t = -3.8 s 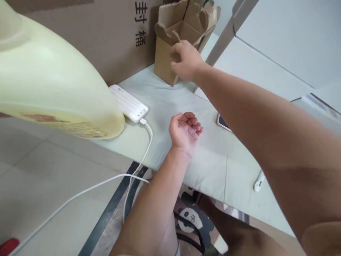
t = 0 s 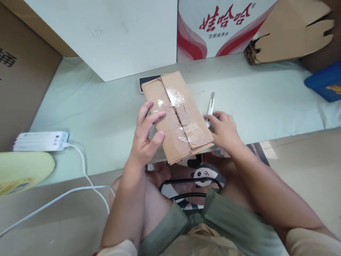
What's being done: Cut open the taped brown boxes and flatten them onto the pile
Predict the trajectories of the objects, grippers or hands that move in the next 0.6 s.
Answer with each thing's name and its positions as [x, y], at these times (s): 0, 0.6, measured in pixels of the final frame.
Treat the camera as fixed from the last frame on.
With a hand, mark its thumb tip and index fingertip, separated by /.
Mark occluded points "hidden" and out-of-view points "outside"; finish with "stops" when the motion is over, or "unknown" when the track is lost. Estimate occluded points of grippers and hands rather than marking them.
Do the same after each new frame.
left hand: [164, 134]/[164, 115] [175, 148]/[184, 131]
right hand: [204, 125]/[205, 119] [210, 118]/[211, 109]

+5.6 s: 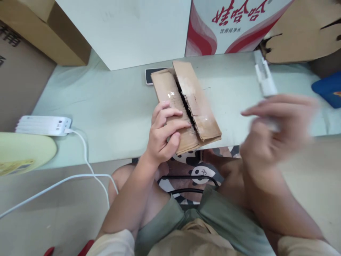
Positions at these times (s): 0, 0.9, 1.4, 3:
small brown taped cardboard box: [186, 107] [172, 93] [168, 89] [184, 92]
left hand: [178, 133]/[188, 127] [179, 134]/[178, 118] [145, 116]/[136, 101] [144, 108]/[146, 114]

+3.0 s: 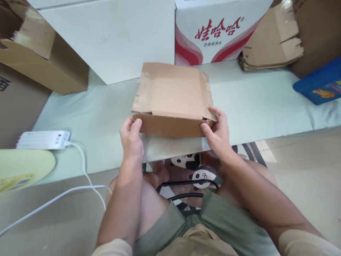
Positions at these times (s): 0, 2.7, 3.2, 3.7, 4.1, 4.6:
small brown taped cardboard box: [173, 101] [170, 144] [153, 117] [167, 108] [301, 65] [249, 47]
right hand: [201, 123]/[208, 108] [219, 111]/[212, 116] [205, 116]/[206, 119] [203, 126]/[204, 129] [297, 110]/[310, 121] [275, 53]/[286, 53]

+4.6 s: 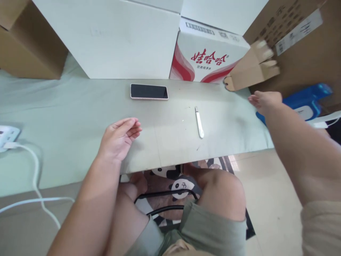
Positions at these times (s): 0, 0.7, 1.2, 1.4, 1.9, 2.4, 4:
small brown taped cardboard box: [29, 41] [29, 41] [29, 41] [29, 41] [20, 28] [65, 80] [147, 142]
left hand: [135, 120]/[134, 122] [125, 118]/[132, 123] [121, 119]/[126, 124] [119, 118]/[125, 122] [88, 115]/[100, 118] outside/[5, 138] [108, 119]/[117, 111]
right hand: [248, 89]/[255, 91] [147, 107]/[141, 85] [148, 106]/[143, 89] [146, 107]/[141, 87] [14, 68]/outside [71, 101]/[68, 106] [180, 171]/[180, 166]

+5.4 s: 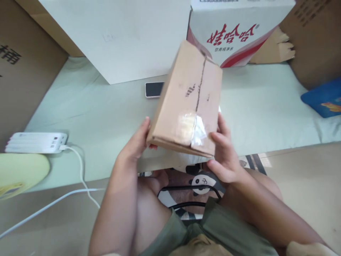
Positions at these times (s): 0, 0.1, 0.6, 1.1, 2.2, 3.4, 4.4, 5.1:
small brown taped cardboard box: [188, 101] [197, 110] [198, 119] [200, 119] [200, 126] [186, 123] [187, 124] [188, 126]
white utility knife: [218, 112] [218, 112] [218, 112] [218, 112] [245, 95] [251, 211] [243, 203] [236, 197]
left hand: [152, 118]/[159, 134] [166, 127]/[165, 144] [188, 150]/[194, 133] [188, 152]/[195, 139] stops
right hand: [204, 161]/[206, 136] [219, 160]/[218, 136] [218, 147]/[215, 138] [218, 148]/[215, 139] [234, 114]/[238, 102] [229, 200]/[211, 192] [206, 173]/[224, 197] [205, 170]/[221, 190]

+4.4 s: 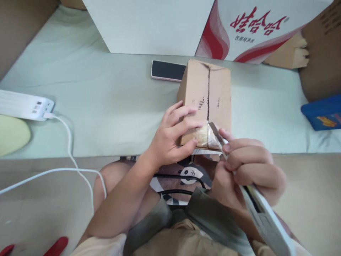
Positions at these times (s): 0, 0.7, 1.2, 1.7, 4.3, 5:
small brown taped cardboard box: [206, 105] [206, 106] [211, 107] [211, 107] [193, 109] [198, 156]
white utility knife: [250, 193] [243, 188] [273, 198] [269, 199] hidden [236, 108]
right hand: [212, 161]/[230, 186] [212, 159]/[228, 179] [233, 162]/[256, 188] [219, 167]/[241, 172] [249, 119]/[252, 103] [244, 132]/[224, 113]

